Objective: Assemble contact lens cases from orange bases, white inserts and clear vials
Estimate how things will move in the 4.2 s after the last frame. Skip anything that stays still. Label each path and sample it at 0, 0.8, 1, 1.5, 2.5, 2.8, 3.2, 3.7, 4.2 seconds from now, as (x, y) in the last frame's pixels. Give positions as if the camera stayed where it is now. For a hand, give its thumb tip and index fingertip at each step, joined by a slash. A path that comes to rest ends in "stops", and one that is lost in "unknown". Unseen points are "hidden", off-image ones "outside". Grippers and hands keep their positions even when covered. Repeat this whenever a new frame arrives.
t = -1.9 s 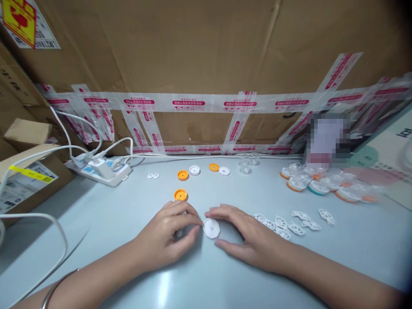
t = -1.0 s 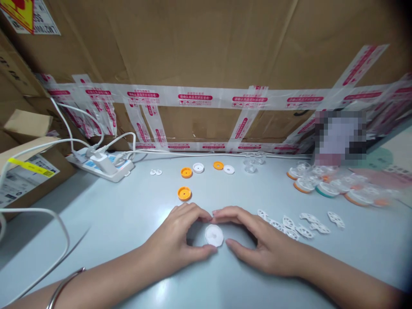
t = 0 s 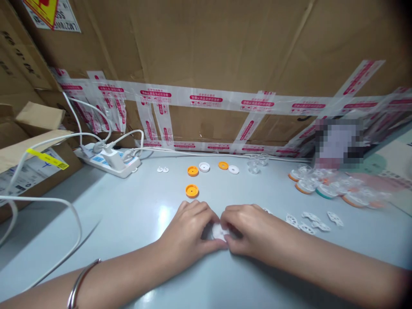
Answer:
orange round base: (192, 191) (192, 191) (192, 191) (192, 191) (229, 191) (231, 204) (236, 198) (237, 200) (249, 220)
left hand: (228, 244)/(217, 228) (228, 246)/(221, 227) (229, 245)/(221, 227) (224, 241)/(225, 225) (223, 247)/(223, 225) (222, 246)/(222, 228) (223, 246)/(224, 229) (223, 246)/(223, 228) (223, 240)/(223, 233)
right hand: (230, 236)/(227, 237) (230, 230)/(226, 235) (233, 237)/(230, 244) (237, 216)/(230, 219) (238, 190)/(234, 187) (245, 207)/(243, 206) (242, 200)/(238, 202) (246, 202)/(240, 197) (251, 232)/(235, 223)

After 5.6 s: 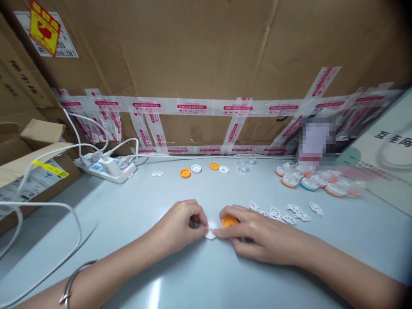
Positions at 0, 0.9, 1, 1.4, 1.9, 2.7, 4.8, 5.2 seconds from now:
orange round base: (229, 222) (231, 222) (229, 212) (215, 214) (208, 225) (203, 237) (220, 228) (219, 234)
left hand: (204, 228)/(208, 231) (207, 236)/(209, 224) (207, 236)/(210, 225) (211, 238)/(213, 223) (214, 239)/(212, 223) (216, 242)/(210, 225) (215, 233)/(212, 220) (208, 225)/(207, 209)
right hand: (236, 239)/(209, 238) (232, 229)/(212, 218) (229, 220)/(215, 204) (224, 205)/(221, 205) (214, 217)/(217, 221) (213, 230)/(212, 236) unknown

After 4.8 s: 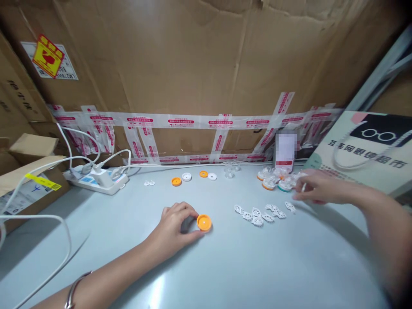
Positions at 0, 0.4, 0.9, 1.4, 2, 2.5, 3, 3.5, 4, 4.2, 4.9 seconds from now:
white plastic insert stem: (290, 207) (284, 202) (220, 198) (194, 217) (189, 213) (188, 213) (205, 238) (199, 228) (197, 225) (195, 226) (194, 227)
white perforated lens basket: (256, 212) (256, 212) (256, 212) (256, 212) (256, 212) (256, 211) (216, 218) (206, 212) (199, 220) (198, 222) (198, 224)
left hand: (202, 232)/(200, 221) (196, 224)/(196, 211) (174, 203)/(177, 201) (193, 223)/(195, 199) (188, 219)/(193, 204) (188, 217)/(192, 203) (200, 242)/(218, 227) (199, 237)/(209, 215) (195, 227)/(203, 217) (201, 233)/(205, 217) (202, 241)/(201, 215)

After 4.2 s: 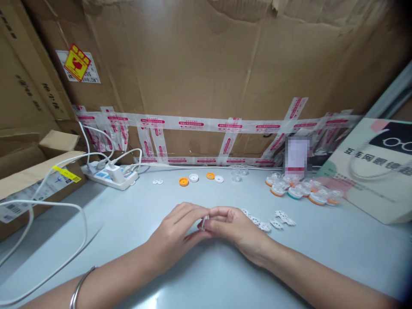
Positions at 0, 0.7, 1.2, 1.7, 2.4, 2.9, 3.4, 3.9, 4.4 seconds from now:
white plastic insert stem: (203, 225) (202, 226) (203, 230) (205, 232) (207, 234) (208, 236) (194, 214) (207, 236) (202, 223)
white perforated lens basket: (206, 221) (207, 223) (206, 225) (207, 227) (208, 227) (210, 229) (196, 208) (208, 229) (203, 219)
white perforated lens basket: (245, 212) (245, 212) (245, 212) (245, 212) (245, 212) (245, 212) (244, 212) (217, 212) (212, 213)
left hand: (208, 232)/(213, 216) (210, 239)/(210, 214) (216, 243)/(209, 221) (216, 249)/(214, 218) (215, 246)/(215, 221) (215, 255)/(220, 222) (201, 222)/(202, 203) (211, 247)/(217, 221) (208, 233)/(209, 212)
right hand: (205, 225)/(202, 218) (207, 226)/(200, 217) (206, 226)/(195, 224) (205, 227)/(196, 228) (205, 227)/(200, 234) (206, 231)/(199, 240) (245, 210)/(244, 208) (217, 206)/(227, 208) (214, 210)/(218, 209)

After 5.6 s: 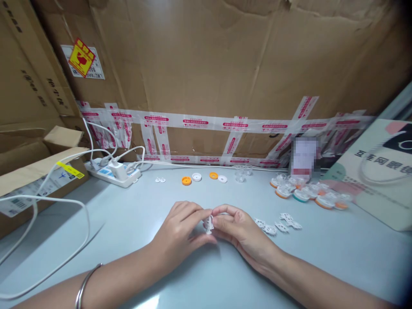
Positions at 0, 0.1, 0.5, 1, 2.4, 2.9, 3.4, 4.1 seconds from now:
white plastic insert stem: (208, 226) (209, 226) (208, 226) (209, 227) (209, 226) (225, 201) (213, 216) (212, 219)
white perforated lens basket: (210, 222) (211, 223) (210, 223) (210, 224) (208, 223) (226, 198) (213, 213) (212, 218)
left hand: (217, 241)/(214, 215) (217, 241)/(214, 215) (216, 236)/(213, 216) (218, 236)/(214, 216) (218, 236)/(216, 216) (211, 234)/(209, 205) (216, 234)/(212, 215) (215, 230)/(213, 219)
right hand: (212, 219)/(213, 215) (212, 220)/(214, 215) (213, 219)/(214, 215) (213, 219)/(212, 215) (211, 219)/(212, 220) (224, 198)/(221, 194) (212, 216)/(210, 210) (213, 222)/(209, 223)

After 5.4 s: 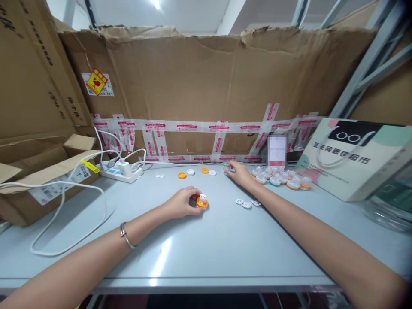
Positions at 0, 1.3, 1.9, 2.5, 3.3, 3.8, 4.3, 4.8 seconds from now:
white round gear disc: hidden hidden hidden hidden (209, 213) (212, 228) hidden hidden
orange round base: (202, 203) (205, 219) (204, 219) (205, 221) (207, 208) (213, 223) (210, 207) (205, 201)
white plastic insert stem: (203, 198) (205, 211) (205, 210) (207, 207) (210, 200) (215, 212) (212, 200) (204, 192)
white perforated lens basket: (203, 197) hidden hidden hidden (211, 198) (215, 210) (212, 198) (204, 190)
clear plastic vial: (228, 171) (206, 216) (205, 216) (205, 220) (211, 204) (215, 220) (213, 204) (204, 196)
left hand: (202, 210)/(204, 202) (208, 226)/(203, 216) (207, 226)/(204, 216) (206, 227)/(205, 218) (212, 212)/(214, 206) (208, 222)/(216, 222) (213, 211)/(216, 203) (206, 203)/(210, 206)
right hand: (227, 172)/(227, 169) (205, 217)/(204, 208) (206, 216)/(204, 210) (204, 220)/(203, 217) (215, 203)/(216, 195) (220, 214)/(218, 204) (213, 201)/(218, 188) (209, 206)/(200, 206)

